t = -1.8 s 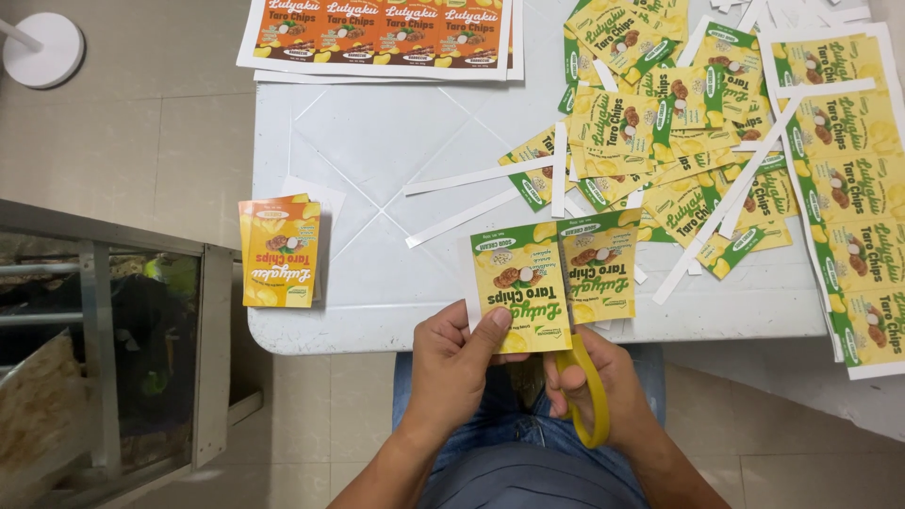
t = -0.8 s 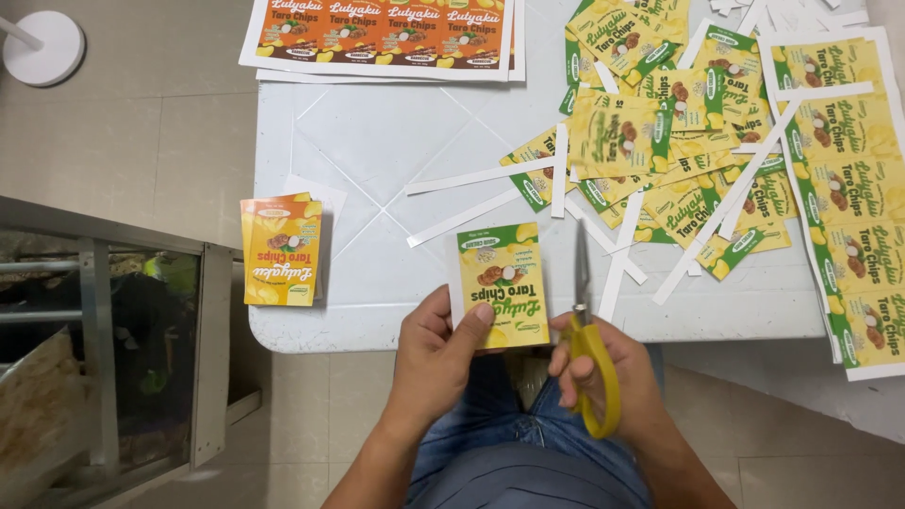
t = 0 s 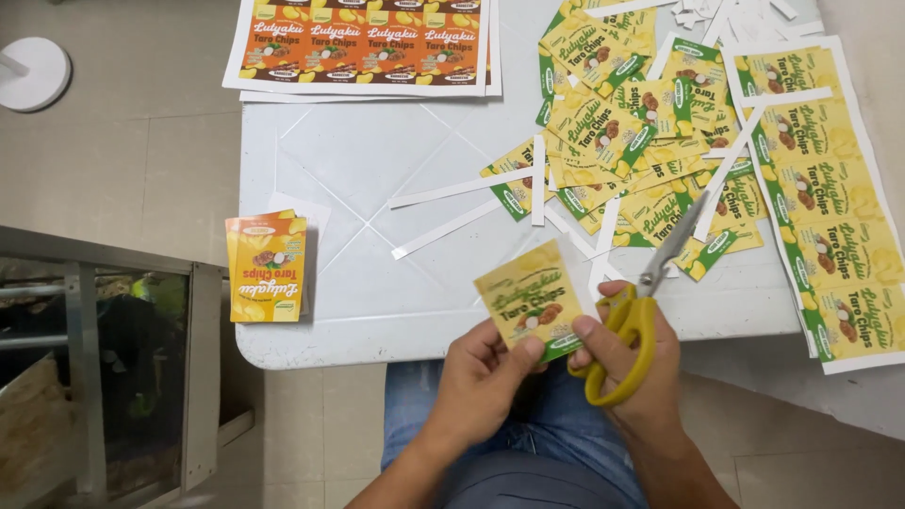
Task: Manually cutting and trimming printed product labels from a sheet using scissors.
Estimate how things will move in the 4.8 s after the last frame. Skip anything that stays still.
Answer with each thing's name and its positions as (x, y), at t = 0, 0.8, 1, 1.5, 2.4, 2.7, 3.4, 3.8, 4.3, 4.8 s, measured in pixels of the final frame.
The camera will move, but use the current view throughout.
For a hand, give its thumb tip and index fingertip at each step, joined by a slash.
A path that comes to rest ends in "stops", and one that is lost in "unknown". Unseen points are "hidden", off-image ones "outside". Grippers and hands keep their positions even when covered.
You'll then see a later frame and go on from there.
yellow-handled scissors: (641, 300) (545, 366) (544, 368) (543, 367) (542, 365) (542, 365) (544, 362) (545, 362) stops
yellow-green taro chips label: (533, 304) (475, 248) (477, 251) (476, 253) (475, 256) (474, 256) (487, 269) (489, 270) (488, 270) (496, 281)
thin white paper offcut: (530, 316) (524, 235) (525, 239) (525, 240) (523, 241) (522, 242) (534, 256) (535, 258) (533, 257) (541, 262)
left hand: (537, 343)/(544, 320) (476, 277)/(484, 266) (476, 280)/(486, 268) (478, 284)/(489, 270) (477, 284)/(487, 270) (476, 284)/(488, 271) (484, 294)/(498, 285) (487, 297)/(499, 291) (486, 297)/(498, 286) (494, 306)/(506, 298)
right hand: (580, 320)/(600, 292) (556, 405)/(510, 360) (555, 403)/(512, 360) (555, 401)/(509, 360) (546, 400)/(511, 361) (542, 403)/(513, 363) (552, 396)/(514, 362) (544, 395)/(515, 361) (542, 392)/(515, 361) (546, 387)/(516, 359)

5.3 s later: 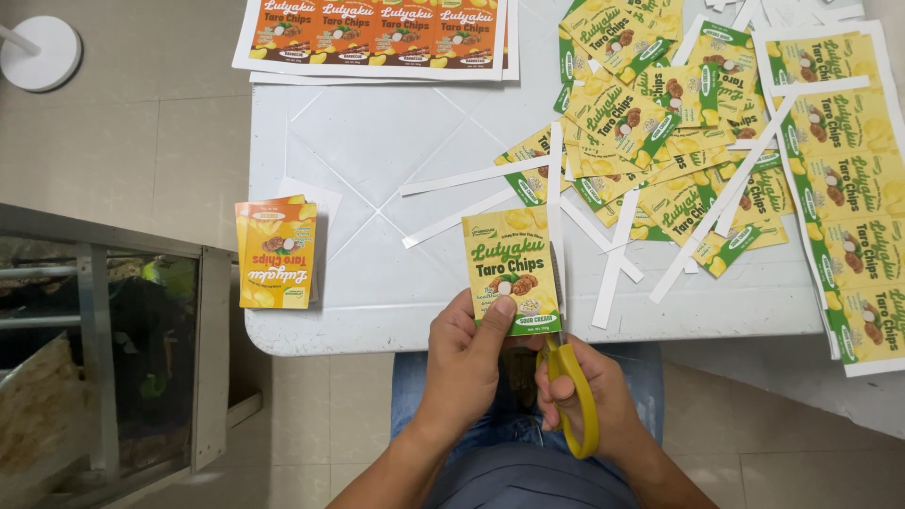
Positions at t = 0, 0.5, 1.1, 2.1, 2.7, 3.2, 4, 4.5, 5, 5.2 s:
yellow-handled scissors: (561, 348) (569, 348) (568, 347) (572, 345) (572, 335) (599, 328) (649, 272) (558, 365) (556, 357) (555, 356)
yellow-green taro chips label: (511, 273) (518, 287) (519, 286) (524, 299) (513, 294) (518, 332) (501, 288) (463, 260) (468, 265) (469, 266)
thin white paper offcut: (557, 254) hidden hidden hidden (573, 195) stops
left hand: (508, 298)/(522, 287) (515, 313)/(529, 304) (517, 313)/(529, 303) (522, 326)/(535, 323) (511, 319)/(523, 309) (510, 319)/(503, 297) (513, 308)/(515, 291) (479, 279)/(470, 255) (484, 282)/(483, 258) (485, 281)/(486, 262)
right hand: (557, 383)/(525, 351) (562, 376)/(535, 358) (562, 377)/(534, 361) (567, 372)/(540, 362) (561, 366)/(544, 354) (565, 371)/(566, 320) (588, 313)/(599, 276) (574, 409)/(523, 357) (573, 399)/(521, 352) (570, 397)/(522, 351)

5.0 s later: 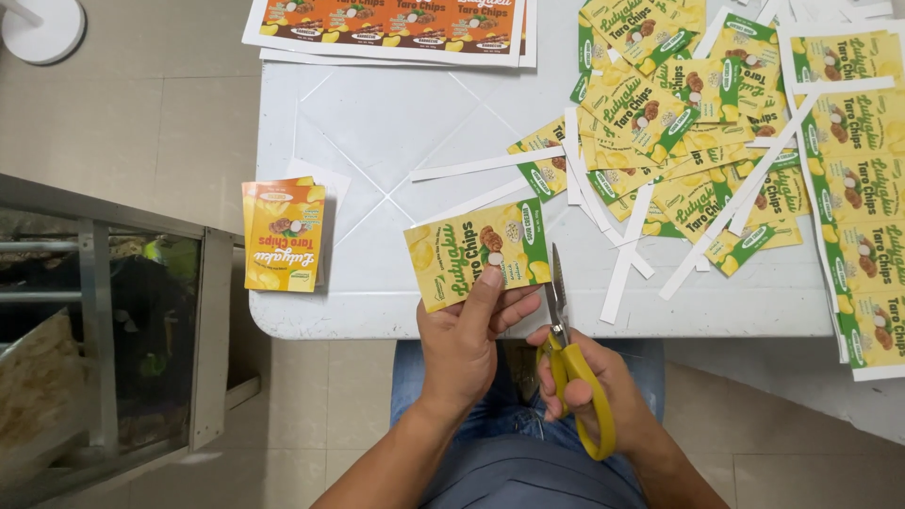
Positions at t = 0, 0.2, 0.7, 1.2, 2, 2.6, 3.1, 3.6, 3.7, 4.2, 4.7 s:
yellow-handled scissors: (563, 351) (563, 349) (561, 349) (560, 348) (558, 347) (563, 346) (564, 345) (570, 341) (570, 341) (576, 336) (574, 334)
yellow-green taro chips label: (478, 254) (479, 255) (478, 257) (478, 258) (478, 259) (489, 268) (490, 269) (499, 276) (499, 277) (505, 283) (505, 284)
left hand: (494, 272)/(493, 248) (495, 271)/(496, 252) (496, 271)/(501, 254) (498, 274)/(502, 261) (498, 274)/(497, 252) (506, 283)/(512, 268) (507, 282)/(513, 268) (516, 293)/(523, 274) (516, 293)/(521, 273) (521, 298)/(529, 281) (519, 300)/(526, 281)
right hand: (580, 393)/(527, 344) (578, 390)/(528, 343) (577, 390)/(525, 342) (572, 386)/(524, 341) (550, 383)/(528, 346) (571, 383)/(528, 339) (544, 373)/(531, 343) (571, 380)/(540, 346) (568, 381)/(540, 346) (578, 369)/(545, 347) (561, 365)/(545, 343)

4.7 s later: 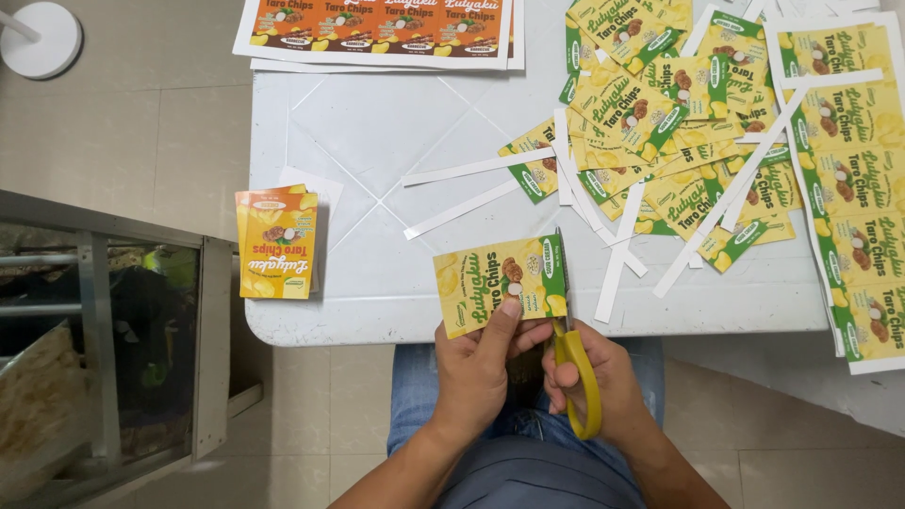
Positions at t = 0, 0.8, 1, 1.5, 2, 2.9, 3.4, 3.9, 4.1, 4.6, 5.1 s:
yellow-handled scissors: (568, 334) (629, 347) (655, 353) (686, 362) (716, 376) (717, 409) (701, 412) (642, 408) (631, 396) (610, 348) (612, 353)
yellow-green taro chips label: (499, 286) (525, 262) (543, 219) (708, 138) stops
strip of four yellow-green labels: (851, 191) (851, 191) (851, 191) (851, 191) (851, 191) outside (890, 200) (511, 207) (463, 214) (416, 245) (413, 256)
left hand: (512, 301)/(519, 282) (530, 282)/(515, 259) (544, 241)/(512, 222) (601, 151)/(574, 131) (762, 219)/(735, 209) (841, 228)/(841, 231) (821, 207)/(804, 203) (527, 251)/(538, 264) (485, 263)/(491, 278) (442, 293)/(450, 303) (440, 309)/(453, 313)
right hand: (556, 365)/(541, 343) (631, 377)/(592, 338) (658, 386)/(613, 344) (692, 389)/(645, 353) (709, 397)/(675, 361) (700, 420)/(679, 394) (681, 424)/(667, 399) (637, 447)/(611, 402) (655, 436)/(589, 381) (628, 395)/(570, 343) (630, 404)/(567, 345)

